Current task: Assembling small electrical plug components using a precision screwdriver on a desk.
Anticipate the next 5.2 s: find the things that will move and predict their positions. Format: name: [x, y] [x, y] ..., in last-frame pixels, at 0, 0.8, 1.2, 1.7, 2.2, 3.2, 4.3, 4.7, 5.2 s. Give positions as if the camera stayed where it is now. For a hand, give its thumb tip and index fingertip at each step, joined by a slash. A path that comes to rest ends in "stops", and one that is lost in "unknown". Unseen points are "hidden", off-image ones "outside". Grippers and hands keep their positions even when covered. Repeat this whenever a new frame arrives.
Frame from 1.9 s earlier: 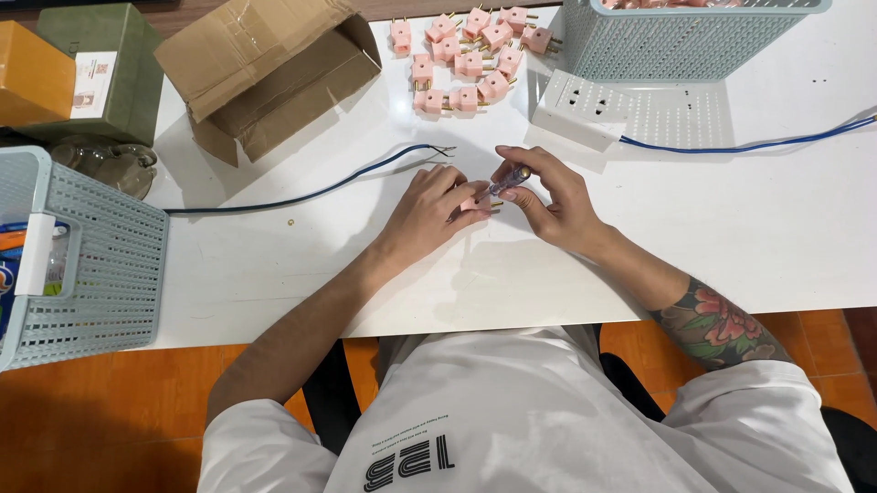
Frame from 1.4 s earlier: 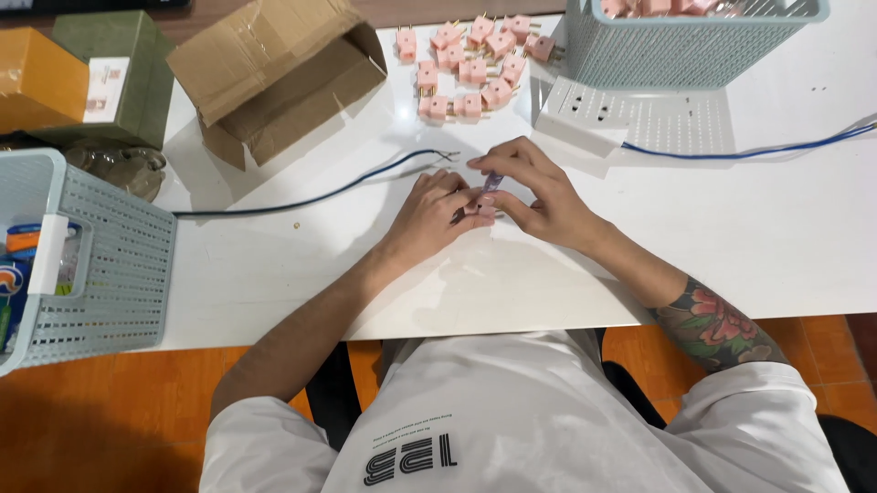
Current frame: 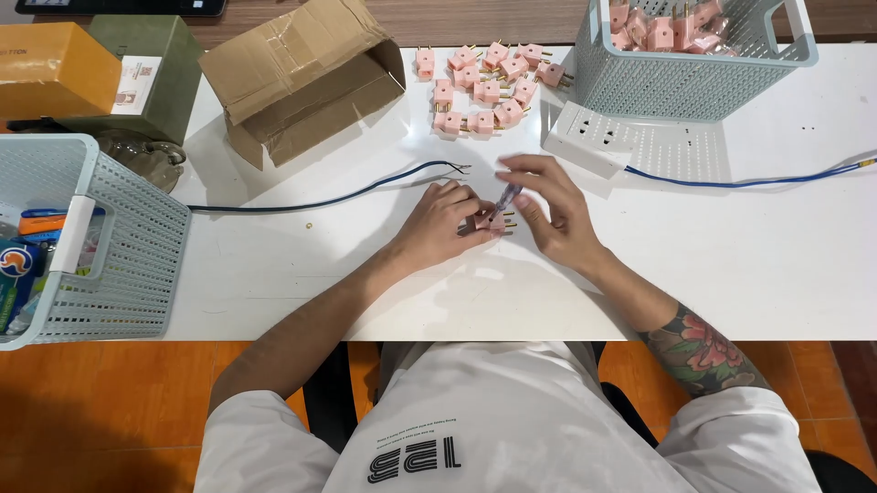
clear-handled screwdriver: [507, 197] [507, 200] [507, 201] [510, 188] [549, 162] [544, 151] [519, 168] [541, 172] [557, 151]
pink plug body with brass pins: [492, 222] [495, 225] [496, 222] [494, 217] [486, 207] [501, 173] [506, 181] stops
pink plug cover half: hidden hidden hidden hidden hidden [485, 209] [476, 195] [519, 224] [519, 224]
left hand: [495, 234]/[493, 210] [496, 236]/[490, 215] [496, 234]/[491, 215] [491, 230]/[484, 212] [491, 218]/[488, 196] [484, 204]/[473, 165] [468, 204]/[470, 186] [474, 225]/[485, 218] [467, 267]/[465, 223]
right hand: [514, 193]/[496, 173] [503, 205]/[498, 175] [509, 200]/[501, 170] [511, 195]/[509, 161] [559, 166]/[570, 129] [509, 190]/[512, 164] [493, 203]/[495, 189] [524, 214]/[525, 204] [531, 188]/[530, 177]

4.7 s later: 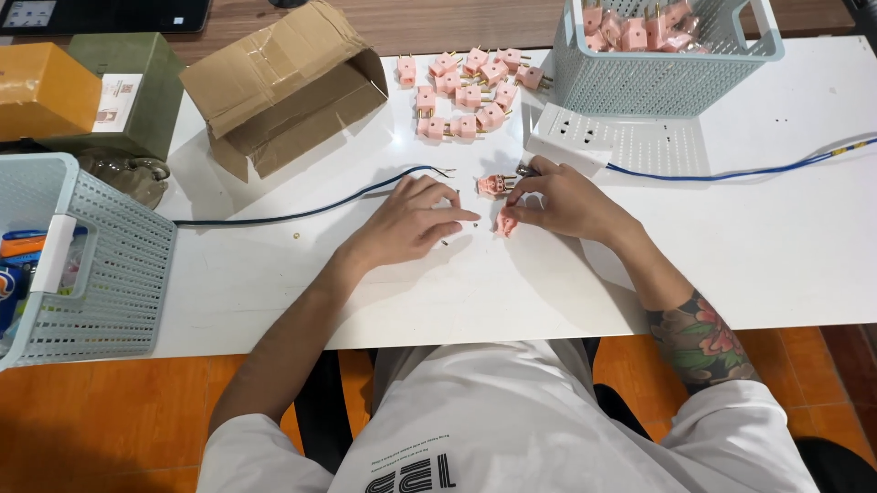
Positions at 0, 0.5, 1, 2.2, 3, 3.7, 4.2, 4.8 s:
clear-handled screwdriver: [525, 171] [540, 151] [544, 149] [512, 171] [518, 159] [556, 183] [555, 146] [518, 181]
pink plug body with brass pins: [493, 185] [493, 185] [494, 186] [470, 179] [481, 199] [484, 200] [481, 210] [483, 215]
pink plug cover half: [506, 223] [506, 224] [506, 224] [506, 224] [506, 224] [540, 190] stops
left hand: [461, 226]/[472, 219] [455, 268]/[452, 225] [459, 226]/[450, 218] [467, 189]/[463, 171] [481, 211]/[480, 182] [474, 199]/[474, 171] [492, 220]/[486, 208] [491, 226]/[486, 210]
right hand: [510, 213]/[511, 204] [516, 187]/[515, 177] [520, 188]/[519, 174] [525, 184]/[516, 163] [533, 171]/[533, 157] [542, 201]/[538, 187] [554, 143]/[549, 128] [521, 181]/[518, 144]

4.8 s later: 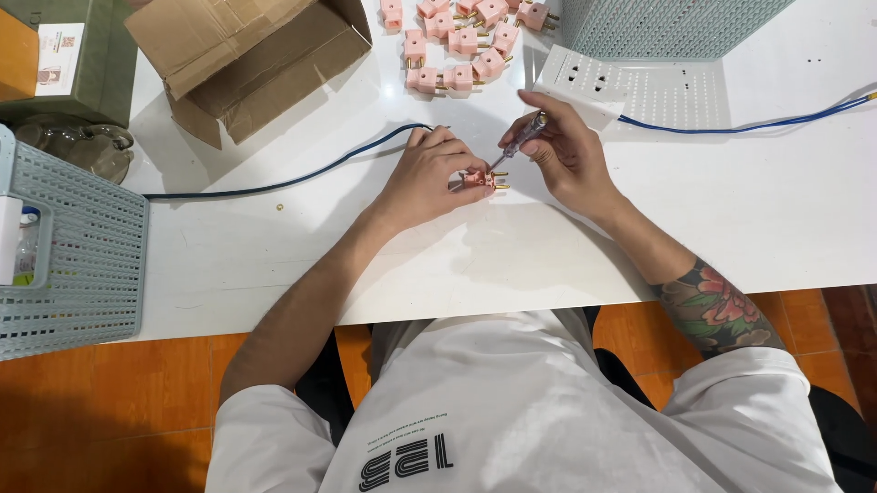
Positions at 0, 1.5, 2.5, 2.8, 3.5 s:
clear-handled screwdriver: [519, 141] [513, 144] [527, 118] [509, 135] [521, 116]
pink plug body with brass pins: [481, 179] [484, 179] [478, 182] [477, 170] [475, 146]
left hand: [490, 192]/[483, 174] [489, 189]/[482, 175] [481, 197]/[475, 171] [479, 185]/[478, 161] [475, 154]/[477, 130]
right hand: [522, 142]/[519, 98] [512, 145]/[508, 109] [503, 154]/[490, 139] [487, 178]/[487, 154] [487, 164]/[487, 124]

